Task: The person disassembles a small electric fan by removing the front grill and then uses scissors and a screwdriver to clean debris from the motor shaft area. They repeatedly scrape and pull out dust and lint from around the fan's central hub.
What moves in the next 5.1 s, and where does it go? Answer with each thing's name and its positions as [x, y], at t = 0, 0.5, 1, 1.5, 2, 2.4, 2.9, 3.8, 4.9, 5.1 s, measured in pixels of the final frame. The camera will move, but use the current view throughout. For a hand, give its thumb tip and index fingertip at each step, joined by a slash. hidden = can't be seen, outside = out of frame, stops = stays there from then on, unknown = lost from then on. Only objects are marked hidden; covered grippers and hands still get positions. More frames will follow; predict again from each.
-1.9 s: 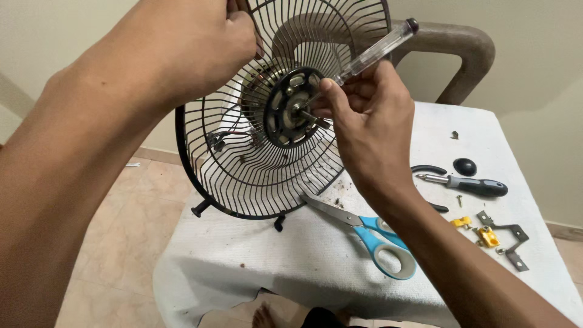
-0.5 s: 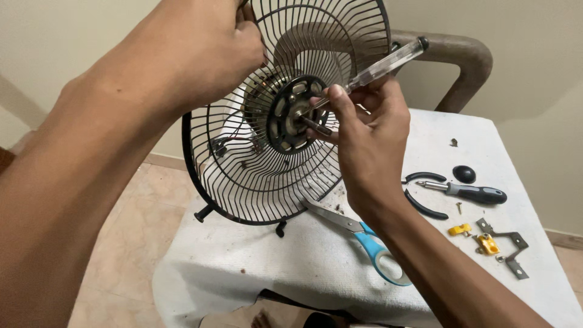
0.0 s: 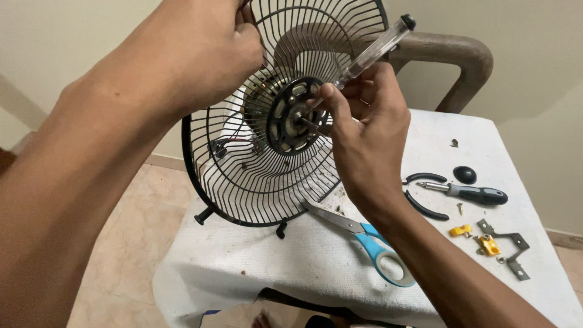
clear-handled tester screwdriver: [362, 62] [388, 81] [379, 89] [374, 80] [350, 47] [364, 54] [374, 71] [359, 55] [381, 63] [381, 63]
left hand: [247, 37]/[246, 41] [245, 33]/[245, 38] [245, 33]/[243, 37] [242, 35]/[239, 40] [231, 32]/outside [231, 30]/outside [237, 34]/[242, 28] [234, 32]/[246, 24] [231, 33]/outside [228, 31]/[248, 21]
right hand: [327, 85]/[341, 75] [353, 88]/[361, 84] [339, 97]/[355, 87] [330, 93]/[353, 69] [322, 71]/[326, 52] [331, 73]/[337, 60] [332, 88]/[351, 65] [327, 76]/[334, 71] [346, 85]/[349, 86] [355, 88]/[358, 88]

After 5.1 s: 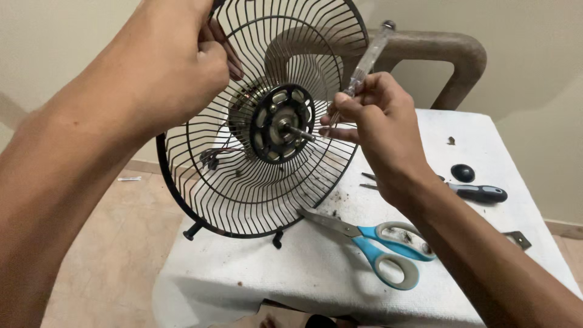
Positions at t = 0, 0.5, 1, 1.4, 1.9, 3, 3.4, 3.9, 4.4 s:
clear-handled tester screwdriver: [359, 75] [371, 153] [353, 162] stops
left hand: [209, 46]/[229, 34] [210, 46]/[220, 46] [209, 47]/[221, 37] [207, 48]/[224, 27] [206, 48]/[223, 27] [210, 48]/[222, 48] [218, 51]/[226, 48] [230, 47]/[227, 48] [219, 50]/[227, 53]
right hand: [343, 95]/[346, 95] [377, 168]/[384, 171] [374, 178]/[381, 187] [311, 109]/[292, 156] [284, 121]/[295, 129] [305, 135]/[313, 126] [385, 170]/[391, 159] [472, 233]/[478, 230] [289, 137]/[301, 133]

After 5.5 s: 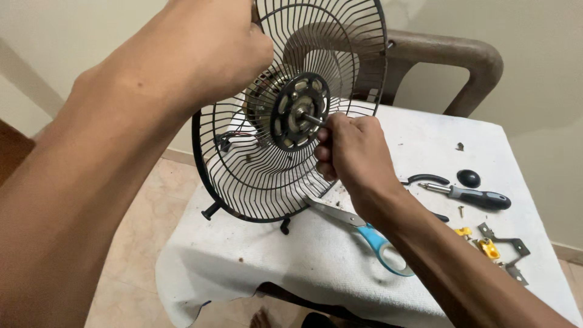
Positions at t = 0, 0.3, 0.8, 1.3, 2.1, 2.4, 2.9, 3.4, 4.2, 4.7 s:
right hand: [329, 105]/[315, 138] [321, 121]/[332, 134] [316, 121]/[332, 134] [315, 113]/[315, 114] [430, 154]/[423, 151] [456, 224]/[458, 224] [464, 246]/[477, 250] [332, 122]/[340, 119] [312, 117]/[322, 116] [364, 102]/[347, 120]

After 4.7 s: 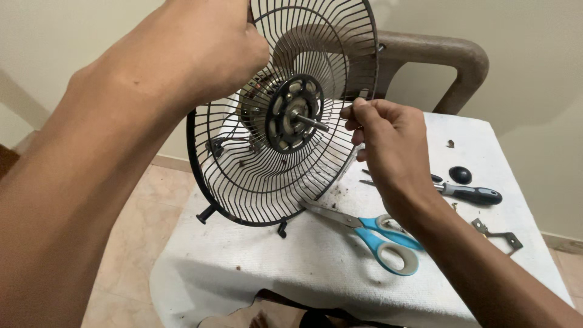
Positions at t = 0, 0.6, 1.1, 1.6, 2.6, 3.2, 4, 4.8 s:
blue-handled scissors: [361, 225] [361, 225] [361, 225] [361, 225] [364, 225] [405, 153] [371, 137] [366, 135]
right hand: [356, 101]/[340, 119] [299, 126]/[301, 121] [387, 145]/[385, 138] [385, 177]/[392, 153] [390, 254]/[390, 225] [448, 153]/[415, 184] [418, 129]/[418, 150] [413, 126]/[411, 150]

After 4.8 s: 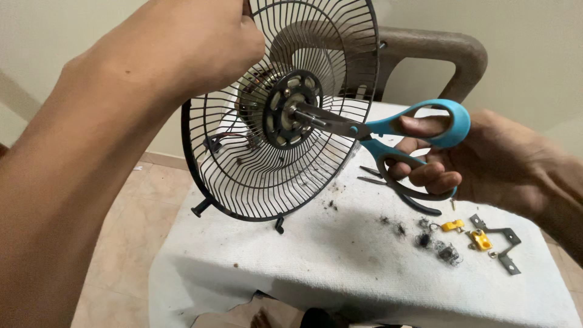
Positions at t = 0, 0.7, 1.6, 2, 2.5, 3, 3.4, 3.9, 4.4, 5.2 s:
clear-handled tester screwdriver: [353, 150] [353, 150] [353, 150] [353, 150] [353, 150] [360, 153] [387, 140] [364, 119] [329, 108] [346, 101]
blue-handled scissors: [363, 130] [366, 142] [341, 167] [344, 178] [433, 158] [432, 161] stops
right hand: [410, 122]/[408, 146] [411, 148]/[404, 165] [347, 187]/[367, 210] [359, 213]/[365, 216] [457, 167]/[448, 156] [366, 152]/[360, 138] [382, 144]/[374, 140] [349, 122]/[347, 138] [309, 122]/[331, 130] [337, 107]/[333, 128]

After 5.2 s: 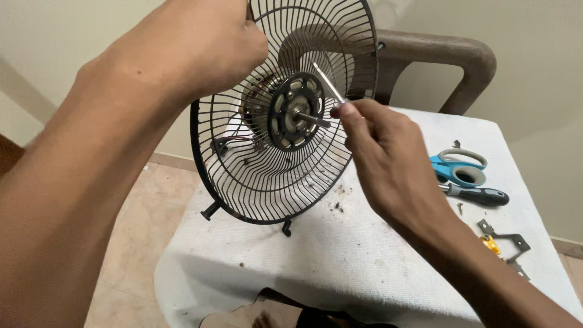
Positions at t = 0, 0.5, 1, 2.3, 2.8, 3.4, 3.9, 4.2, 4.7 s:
clear-handled tester screwdriver: [343, 102] [342, 121] [341, 139] [365, 132] [368, 142] [342, 163] [336, 155] [381, 141] [344, 125]
left hand: [243, 41]/[240, 39] [243, 42]/[235, 42] [238, 41]/[234, 36] [234, 39]/[241, 29] [233, 41]/[240, 38] [232, 41]/[247, 18] [234, 43]/[256, 9] [233, 45]/[248, 20] [235, 44]/[241, 32]
right hand: [341, 108]/[336, 129] [327, 134]/[318, 117] [328, 139]/[321, 118] [347, 117]/[331, 128] [345, 132]/[323, 121] [328, 159]/[314, 144] [335, 164]/[326, 150] [362, 148]/[349, 140] [317, 128]/[329, 128]

